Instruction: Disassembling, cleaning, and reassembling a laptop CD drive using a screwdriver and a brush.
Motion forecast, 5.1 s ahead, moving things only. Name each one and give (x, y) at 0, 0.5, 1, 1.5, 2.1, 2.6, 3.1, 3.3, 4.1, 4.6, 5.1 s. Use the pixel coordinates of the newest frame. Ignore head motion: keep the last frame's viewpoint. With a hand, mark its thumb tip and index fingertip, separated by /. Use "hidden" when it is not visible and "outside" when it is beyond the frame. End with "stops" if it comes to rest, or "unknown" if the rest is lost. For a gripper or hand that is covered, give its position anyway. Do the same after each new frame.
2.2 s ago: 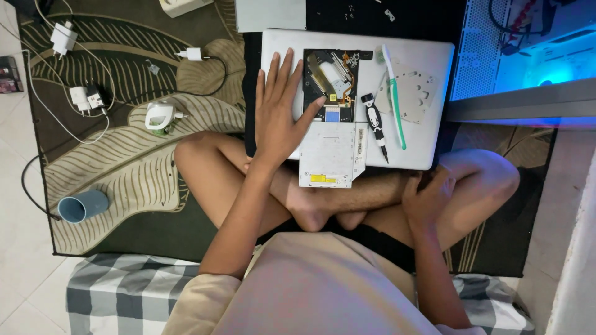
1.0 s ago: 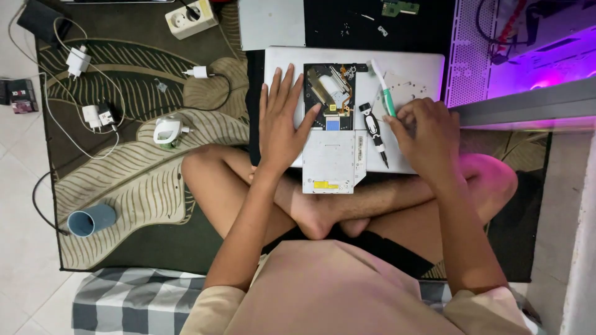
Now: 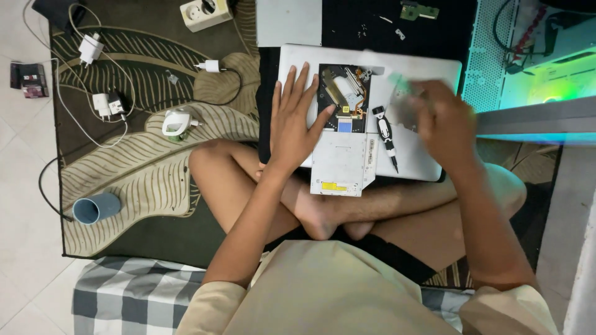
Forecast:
green and white toothbrush: (404, 86) (385, 97) (410, 90) (363, 117) (396, 131) (387, 140) (387, 98) (380, 85) (429, 59) (422, 61) (417, 64)
left hand: (336, 107)/(320, 78) (335, 107)/(320, 78) (335, 108)/(320, 79) (327, 123)/(313, 90) (337, 135)/(322, 91) stops
right hand: (418, 92)/(415, 83) (399, 100)/(393, 94) (416, 102)/(412, 93) (374, 108)/(370, 106) (412, 133)/(402, 127) (409, 143)/(397, 133) (397, 107)/(394, 99) (387, 93)/(385, 87) (445, 64)/(436, 57) (448, 70)/(444, 57) (463, 148)/(465, 136)

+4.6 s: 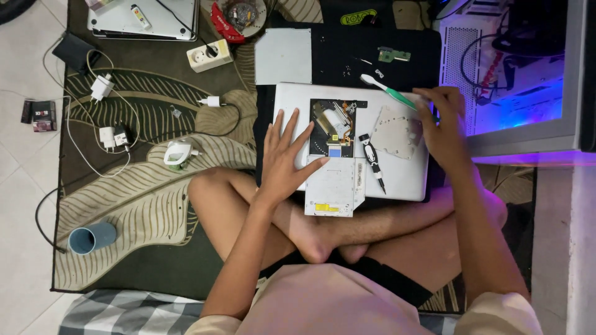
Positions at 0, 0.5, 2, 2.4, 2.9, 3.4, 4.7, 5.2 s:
left hand: (328, 159)/(314, 124) (327, 162)/(313, 125) (324, 145)/(315, 121) stops
right hand: (421, 103)/(416, 92) (442, 170)/(443, 160) (373, 34)/(368, 17) (374, 38)/(366, 21) (375, 37)/(366, 21) stops

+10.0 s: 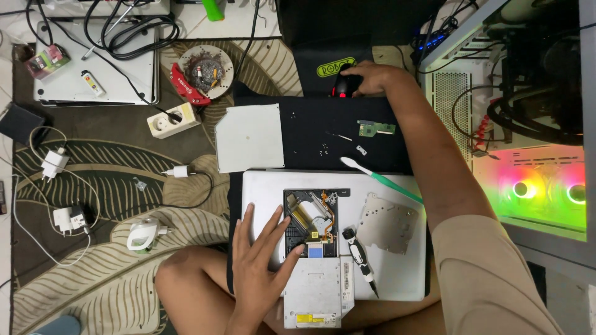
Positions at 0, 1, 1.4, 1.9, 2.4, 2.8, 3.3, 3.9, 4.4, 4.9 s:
right hand: (354, 97)/(343, 72) (355, 95)/(342, 72) (355, 95)/(342, 72) (356, 95)/(341, 74) (355, 97)/(338, 75) (355, 97)/(338, 74) (354, 97)/(339, 73) (353, 98)/(338, 74) (367, 33)/(361, 24) (388, 95)/(380, 87)

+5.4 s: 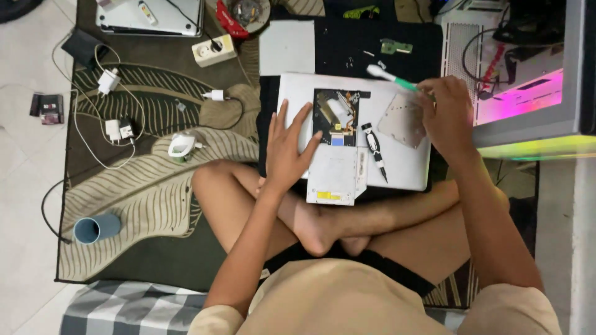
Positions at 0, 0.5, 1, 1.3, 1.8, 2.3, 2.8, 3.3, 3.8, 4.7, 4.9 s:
green and white toothbrush: (408, 87) (363, 133) (392, 112) (435, 125) (418, 135) (452, 103) (442, 53) (421, 54) (419, 59) stops
black and white screwdriver: (374, 150) (374, 150) (374, 150) (374, 150) (374, 150) (374, 150) (374, 150) (374, 150) (374, 150) (384, 140) (395, 86)
perforated metal cover plate: (403, 120) (403, 120) (403, 120) (403, 120) (403, 120) (403, 120) (403, 120) (403, 120) (408, 122) (457, 191) (460, 205)
left hand: (323, 137)/(312, 106) (332, 152)/(305, 105) (331, 152)/(313, 112) (327, 147)/(325, 126) (334, 150)/(335, 136) (334, 151)/(331, 129) (332, 146)/(324, 120) (331, 148)/(323, 117) (335, 151)/(320, 115) (383, 146)/(384, 133) (390, 93)/(391, 80)
right hand: (420, 98)/(419, 92) (379, 137)/(373, 134) (406, 122)/(401, 117) (445, 141)/(443, 129) (425, 154)/(431, 136) (456, 118)/(456, 103) (446, 71)/(446, 50) (428, 73)/(436, 64) (405, 144)/(422, 112) (464, 195)/(477, 187) (464, 213)/(491, 194)

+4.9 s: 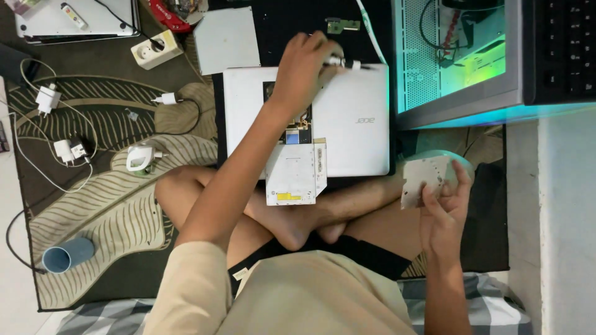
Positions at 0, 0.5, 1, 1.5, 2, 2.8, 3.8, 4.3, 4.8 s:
perforated metal cover plate: (424, 181) (402, 161) (324, 113) (299, 97) (312, 101) (329, 161) (352, 141) (352, 151) (329, 160)
opened laptop CD drive: (293, 143) (293, 143) (293, 143) (293, 143) (293, 144) (324, 176) (317, 187) (310, 182) (316, 184)
left hand: (343, 71)/(342, 57) (344, 56)/(345, 51) (275, 119)/(260, 92) (264, 110)/(258, 93) (276, 106)/(271, 85) (288, 184)/(297, 151) (272, 181)/(280, 157) (273, 183)/(277, 154) (281, 190)/(281, 155)
right hand: (429, 188)/(455, 165) (416, 168)/(431, 155) (343, 111)/(353, 97) (307, 87)/(311, 75) (327, 94)/(328, 81) (348, 146)/(360, 126) (365, 156)/(378, 151) (361, 161)/(369, 143) (342, 163)/(354, 137)

